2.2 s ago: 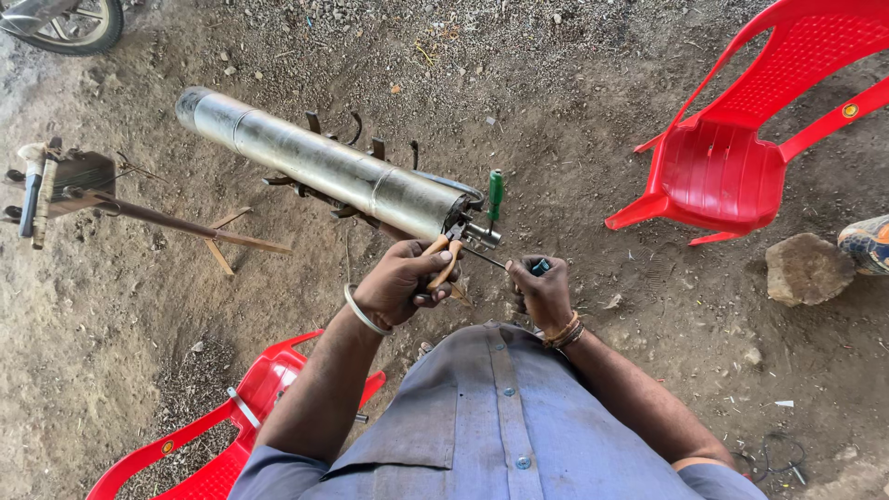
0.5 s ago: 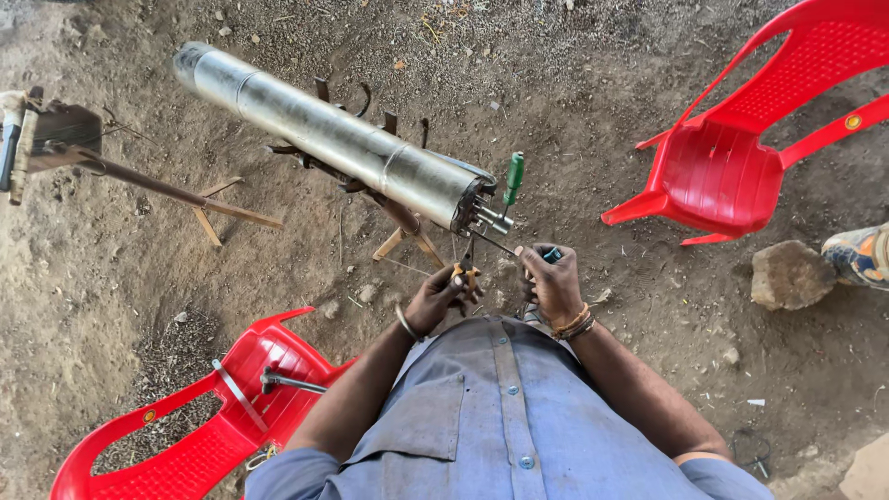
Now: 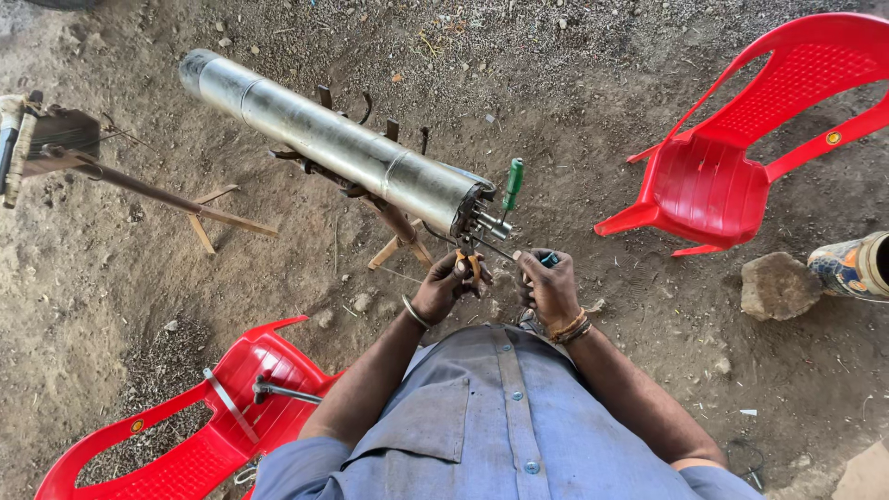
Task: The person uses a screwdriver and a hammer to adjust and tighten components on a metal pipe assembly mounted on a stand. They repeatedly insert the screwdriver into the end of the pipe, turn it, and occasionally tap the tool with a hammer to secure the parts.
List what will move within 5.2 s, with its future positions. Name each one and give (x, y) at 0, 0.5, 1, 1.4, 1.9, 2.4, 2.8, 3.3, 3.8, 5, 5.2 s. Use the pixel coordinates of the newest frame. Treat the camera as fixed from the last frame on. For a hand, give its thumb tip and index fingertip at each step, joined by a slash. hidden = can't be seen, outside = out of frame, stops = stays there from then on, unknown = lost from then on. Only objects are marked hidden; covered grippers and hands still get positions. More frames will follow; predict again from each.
orange-handled pliers: (467, 258) (467, 255) (467, 261) (469, 262) (469, 264) (468, 264) (467, 265) (462, 266) (453, 269) (394, 298) (393, 302)
teal-handled screwdriver: (528, 261) (530, 262) (530, 263) (530, 264) (530, 269) (530, 272) (525, 274) (516, 273) (514, 275) (523, 281) (528, 287)
left hand: (469, 256)/(487, 248) (470, 252)/(483, 257) (463, 251)/(475, 265) (464, 252)/(475, 265) (464, 253)/(474, 266) (462, 255)/(473, 264) (462, 259)/(472, 262) (457, 260)/(468, 270) (465, 275)/(467, 276) (413, 305)/(417, 304) (411, 310)/(415, 309)
right hand: (520, 254)/(526, 270) (520, 254)/(529, 272) (522, 256)/(531, 275) (518, 259)/(539, 277) (520, 261)/(532, 283) (517, 265)/(531, 284) (513, 271)/(529, 287) (517, 284)/(524, 292) (508, 307)/(512, 288) (523, 296)/(513, 277) (520, 300)/(548, 253)

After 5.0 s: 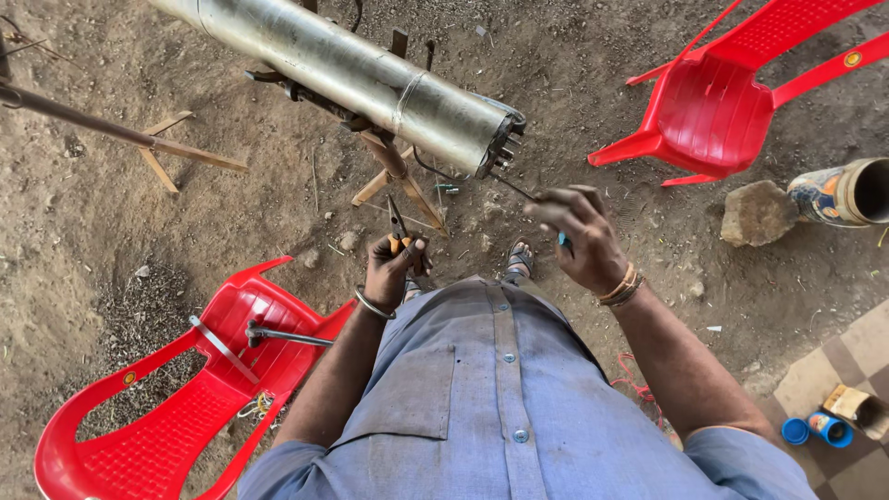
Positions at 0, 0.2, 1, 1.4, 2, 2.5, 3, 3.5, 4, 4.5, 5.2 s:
orange-handled pliers: (399, 233) (398, 238) (481, 275) (482, 312) (455, 245) (448, 230) (448, 224) (446, 221) (453, 213) (450, 253) (436, 264)
teal-handled screwdriver: (545, 212) (555, 218) (558, 214) (520, 288) (468, 265) (453, 252) (449, 254) (444, 252) hidden hidden (447, 310)
green-handled screwdriver: (446, 185) (446, 185) (446, 185) (446, 185) (446, 185) (446, 185) (446, 185) (447, 190) (463, 188) (483, 223) (453, 264)
steel socket coupling: (451, 192) (451, 192) (451, 192) (451, 192) (451, 192) (451, 192) (452, 193) (451, 195) (466, 193) (478, 221) (506, 288)
left hand: (421, 240)/(424, 240) (418, 246)/(422, 245) (502, 280)/(506, 278) (489, 294)/(493, 307) (468, 234)/(470, 245) (460, 225)/(458, 236) (456, 228)/(456, 235) (454, 225)/(452, 230) (464, 211)/(459, 214) (465, 249)/(459, 262) (465, 272)/(458, 280)
right hand: (542, 228)/(536, 208) (546, 233)/(578, 181) (575, 230)/(560, 230) (534, 307)/(524, 292) (484, 217)/(484, 217) (456, 210)/(465, 213) (449, 186)/(449, 185) (451, 190)/(452, 182) (453, 180)/(460, 194) (481, 213)/(479, 235) (499, 276)/(499, 298)

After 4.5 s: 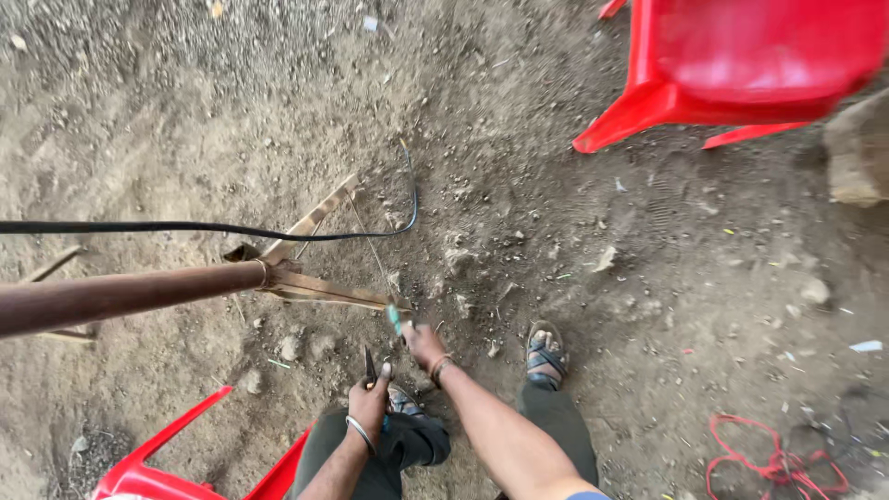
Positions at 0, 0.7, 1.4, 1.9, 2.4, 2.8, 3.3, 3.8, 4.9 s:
orange-handled pliers: (369, 372) outside outside outside hidden outside outside outside outside
green-handled screwdriver: (396, 321) outside outside outside hidden outside outside outside outside
steel socket coupling: (376, 329) outside outside outside hidden hidden hidden hidden outside
left hand: (392, 359)/(390, 380) outside outside outside unknown
right hand: (386, 309)/(398, 339) outside outside outside unknown

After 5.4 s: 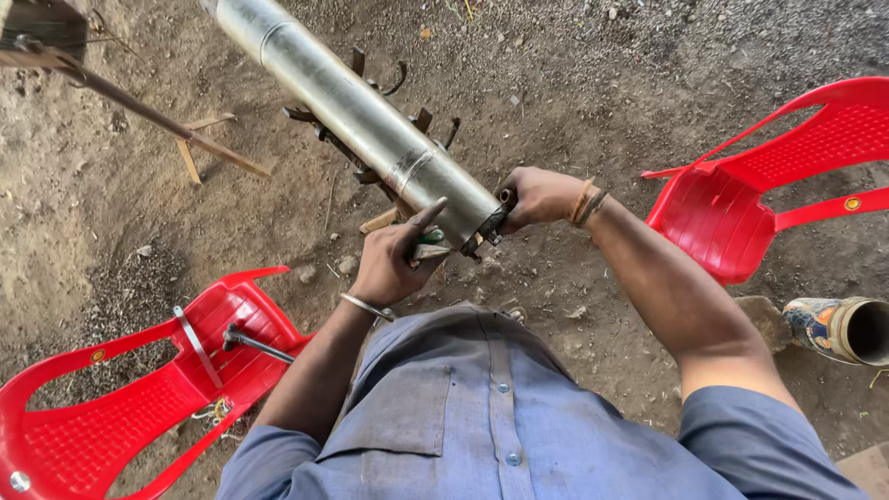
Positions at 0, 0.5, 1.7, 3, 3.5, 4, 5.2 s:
orange-handled pliers: (424, 253) (448, 207) (514, 317) (488, 313) (494, 316) (489, 305) (499, 301)
teal-handled screwdriver: hidden hidden (452, 270) (435, 275) (440, 286) hidden (437, 274)
green-handled screwdriver: (429, 237) (447, 196) (517, 301) (487, 299) (496, 304) (488, 293) (496, 289)
steel socket coupling: (507, 196) hidden (533, 286) (538, 281) (532, 278) (527, 266) (533, 248)
left hand: (442, 255)/(441, 198) (447, 219)/(456, 181) (503, 314)/(519, 276) (475, 313)/(489, 265) (473, 323)/(477, 271) (470, 309)/(481, 253) (473, 305)/(480, 279)
right hand: (504, 231)/(497, 218) (496, 224)/(494, 227) (552, 270)/(519, 257) (509, 264)/(514, 255) (506, 262)/(513, 256) (504, 247)/(512, 250) (535, 265)/(536, 238)

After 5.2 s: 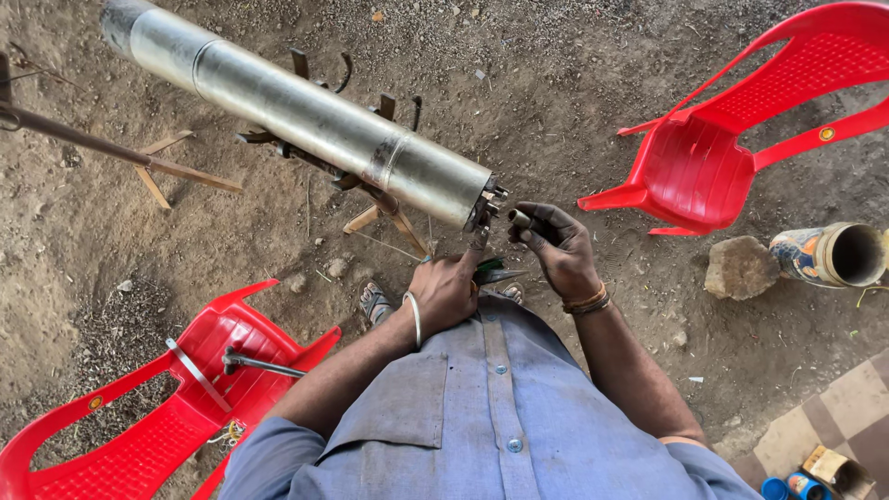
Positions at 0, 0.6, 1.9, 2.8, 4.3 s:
steel socket coupling: (520, 218) (509, 217) (505, 203) (517, 211) (517, 211)
left hand: (469, 285)/(472, 258) (473, 284)/(477, 258) (466, 278)/(471, 241) (475, 275)/(485, 232) (502, 289)/(509, 263)
right hand: (524, 235)/(522, 207) (517, 233)/(518, 207) (502, 197)/(506, 191) (645, 169)/(608, 144) (514, 282)/(509, 255)

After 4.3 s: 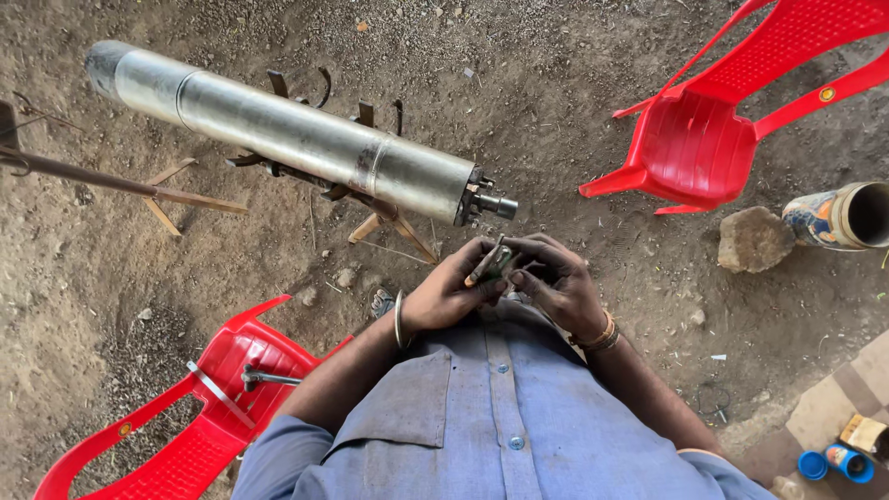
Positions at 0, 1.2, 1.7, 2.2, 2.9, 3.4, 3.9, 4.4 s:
orange-handled pliers: (482, 265) (386, 231) (382, 238) (443, 278) (292, 299) (276, 299) (289, 284) (323, 248)
teal-handled screwdriver: hidden (413, 266) (410, 274) hidden hidden (311, 347) (319, 339) (383, 304)
green-handled screwdriver: (500, 260) (421, 188) (409, 193) (492, 245) (415, 242) (430, 204) hidden hidden
left hand: (502, 286)/(506, 258) (414, 231)/(417, 227) (405, 236)/(409, 233) (446, 282)/(457, 256) (308, 293)/(316, 284) (294, 297)/(308, 293) (307, 286)/(324, 285) (342, 245)/(358, 263)
right hand: (513, 278)/(506, 250) (497, 180)/(501, 190) (509, 173)/(505, 205) (508, 237)/(494, 234) (434, 240)/(426, 234) (449, 215)/(442, 212) (369, 185)/(376, 176) (401, 311)/(394, 273)

